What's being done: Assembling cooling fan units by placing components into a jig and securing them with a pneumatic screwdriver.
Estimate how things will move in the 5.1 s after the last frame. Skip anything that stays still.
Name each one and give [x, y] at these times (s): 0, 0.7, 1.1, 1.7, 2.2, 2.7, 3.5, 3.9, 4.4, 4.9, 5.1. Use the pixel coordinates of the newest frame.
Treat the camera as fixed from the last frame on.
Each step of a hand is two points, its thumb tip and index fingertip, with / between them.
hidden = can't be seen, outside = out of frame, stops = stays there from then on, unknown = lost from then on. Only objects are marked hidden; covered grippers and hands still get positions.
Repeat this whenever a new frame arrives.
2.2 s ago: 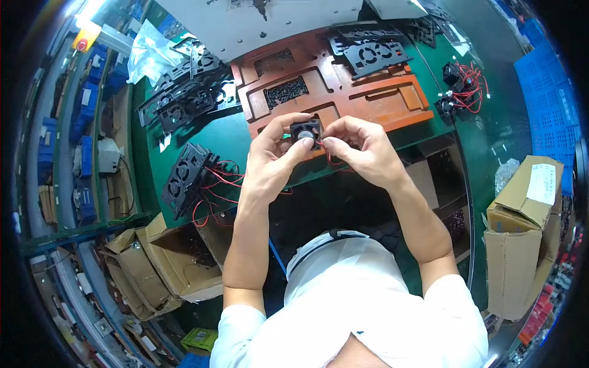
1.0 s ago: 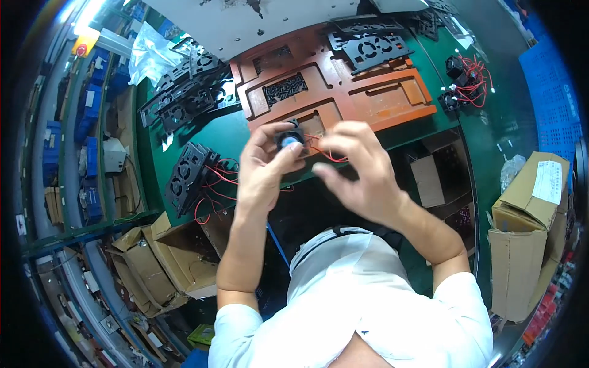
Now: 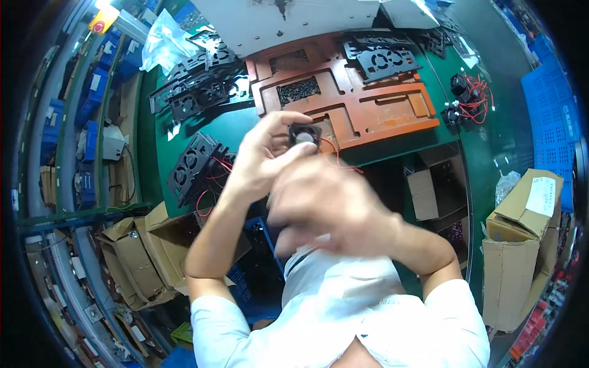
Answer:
small black cooling fan with red wire: [305, 137] [298, 130] stops
black metal fan bracket plate: hidden hidden hidden hidden [190, 54] [204, 50] [325, 131] [317, 123] [271, 118] [278, 126] [278, 126]
left hand: [310, 148]/[306, 119] [309, 144]/[306, 116] [307, 145]/[311, 121] [310, 144]/[314, 126] [193, 54]/[176, 49] [197, 63]/[191, 50] [288, 158]/[294, 138] [316, 160]/[291, 120] [244, 135]/[242, 124] [252, 141]/[251, 130] [253, 138]/[253, 129]
right hand: [288, 247]/[274, 210] [334, 140]/[325, 111] [327, 134]/[316, 109] [330, 137]/[317, 114] [233, 239]/[222, 181] [233, 223]/[204, 242] [365, 115]/[347, 101] [355, 120]/[343, 100] [345, 125]/[344, 119] [345, 129]/[345, 125] [346, 131]/[345, 126]

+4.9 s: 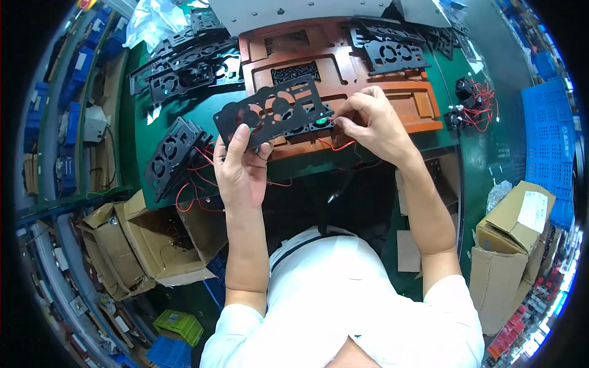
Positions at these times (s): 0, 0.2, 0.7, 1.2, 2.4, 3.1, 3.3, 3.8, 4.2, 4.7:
black metal fan bracket plate: [270, 113] [269, 113] [288, 114] [324, 77] [318, 116] [321, 94] [317, 112] [317, 122] stops
left hand: [239, 129]/[239, 117] [240, 127]/[240, 116] [259, 128]/[259, 111] [264, 124]/[223, 98] [305, 139]/[277, 92] [268, 151]/[267, 135] [278, 164]/[280, 149] [313, 147]/[297, 108] [313, 148]/[291, 102] [323, 149]/[282, 95]
right hand: [343, 121]/[343, 117] [343, 124]/[344, 118] [354, 101]/[353, 79] [346, 101]/[355, 64] [336, 132]/[337, 89] [339, 119]/[348, 72] [336, 130]/[341, 83] [336, 142]/[339, 103] stops

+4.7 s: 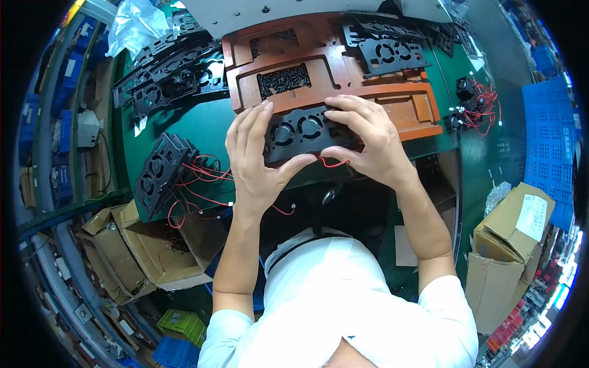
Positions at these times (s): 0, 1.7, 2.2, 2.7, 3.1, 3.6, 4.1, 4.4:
pneumatic screwdriver: hidden hidden [346, 56] [355, 63] [345, 65] [327, 76] [401, 56] [315, 109]
left hand: [315, 159]/[269, 104] [312, 150]/[297, 123] [311, 149]/[297, 123] [313, 150]/[300, 122] [312, 151]/[299, 124] [313, 150]/[298, 127] [312, 145]/[297, 122] [312, 147]/[294, 123]

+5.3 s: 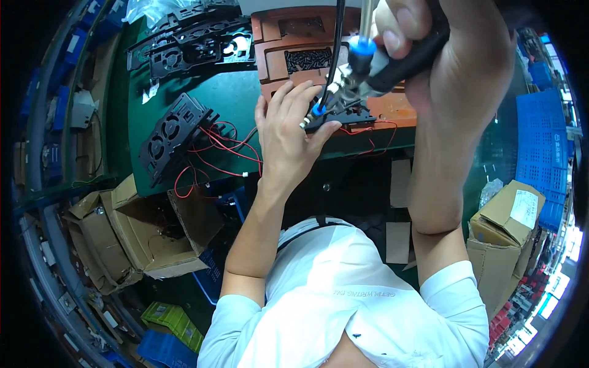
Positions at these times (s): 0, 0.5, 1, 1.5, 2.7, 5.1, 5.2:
black metal fan bracket plate: [339, 114] [335, 107] [336, 104] [334, 105] [329, 107] [199, 76] [168, 120]
pneumatic screwdriver: [377, 78] [426, 30] [374, 30] [365, 36] [403, 26] outside outside
left hand: [334, 126]/[316, 90] [329, 121]/[314, 83] [323, 108]/[313, 91] [321, 110]/[312, 95] [316, 126]/[298, 99] [211, 116]/[175, 65] [183, 136]/[152, 101]

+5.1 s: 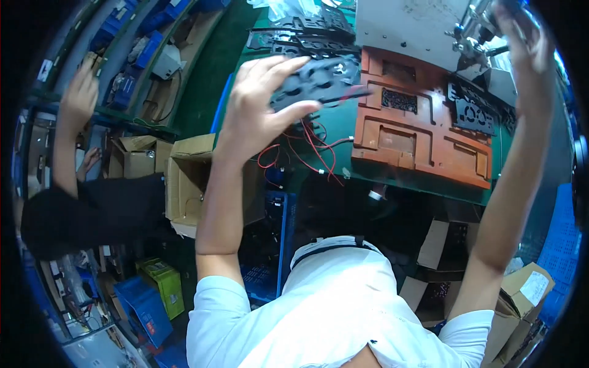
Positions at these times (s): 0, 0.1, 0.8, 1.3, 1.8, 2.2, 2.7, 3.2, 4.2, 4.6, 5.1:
black metal fan bracket plate: [313, 83] [270, 105] [253, 103] [251, 106] [255, 101] [251, 97] [237, 114] [167, 169] hidden hidden hidden
stack of black fan assemblies with red wires: [296, 121] [296, 121] [263, 122] [262, 108] [268, 109] [266, 105] [246, 116] [170, 167] hidden hidden hidden
small black cooling fan with red wire: hidden hidden hidden hidden hidden hidden hidden hidden [523, 173] [516, 175] [510, 177]
left hand: [312, 115]/[296, 67] [278, 123]/[262, 86] [256, 124]/[240, 97] [272, 150]/[264, 94] [269, 146]/[265, 98] [268, 131]/[257, 103] [249, 148]/[234, 115] [194, 181]/[187, 174] [216, 186]/[212, 181] [328, 242]/[332, 229] [366, 237]/[373, 236]
right hand: [489, 22]/[507, 9] [446, 53]/[458, 33] [270, 158]/[273, 131] [280, 154]/[276, 136] [299, 161]/[296, 140] [311, 159]/[308, 140] [316, 154]/[315, 134] [330, 150]/[330, 128] [456, 165]/[456, 146] [508, 145]/[517, 142] [508, 172]/[512, 171]

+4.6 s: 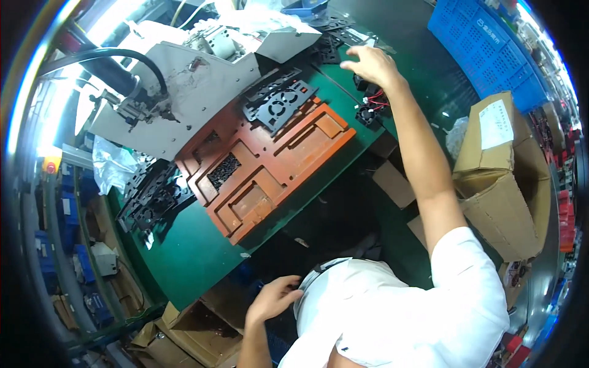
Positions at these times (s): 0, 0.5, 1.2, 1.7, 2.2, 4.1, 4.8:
small black cooling fan with red wire: [362, 81] [370, 80] outside [289, 151] [273, 238] [234, 212] [232, 209]
small black cooling fan with red wire: [376, 84] [382, 82] outside [298, 173] [291, 193] [257, 194] [247, 199]
left hand: [300, 291]/[296, 278] [315, 265]/[324, 256] [339, 267]/[338, 254] [287, 228]/[273, 190] [290, 243]/[269, 218] [255, 212]/[239, 196] [251, 217]/[244, 198]
right hand: [347, 69]/[354, 55] [376, 82]/[380, 75] outside [318, 167]/[308, 146] [297, 208]/[290, 172] [274, 193]/[254, 178] [262, 204]/[244, 190]

